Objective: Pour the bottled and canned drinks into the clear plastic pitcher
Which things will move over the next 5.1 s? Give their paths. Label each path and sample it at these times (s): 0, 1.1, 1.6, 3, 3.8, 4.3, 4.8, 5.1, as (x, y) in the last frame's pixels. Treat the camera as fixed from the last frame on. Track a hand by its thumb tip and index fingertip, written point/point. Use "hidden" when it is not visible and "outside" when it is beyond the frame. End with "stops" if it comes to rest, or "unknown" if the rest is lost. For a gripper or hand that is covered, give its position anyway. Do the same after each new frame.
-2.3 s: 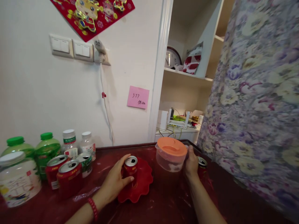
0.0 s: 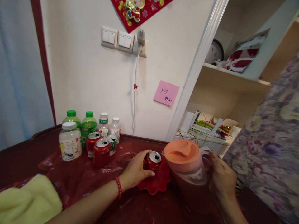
clear plastic pitcher with orange lid: (189, 174) (183, 173) (182, 172) stops
left hand: (152, 175)/(153, 152) (153, 177)/(154, 154) (154, 178)/(154, 154) (155, 179)/(154, 155) stops
right hand: (210, 152)/(210, 166) (205, 152)/(207, 168) (204, 151)/(206, 167) (203, 152)/(204, 165) (202, 152)/(204, 163) (202, 152)/(205, 165) stops

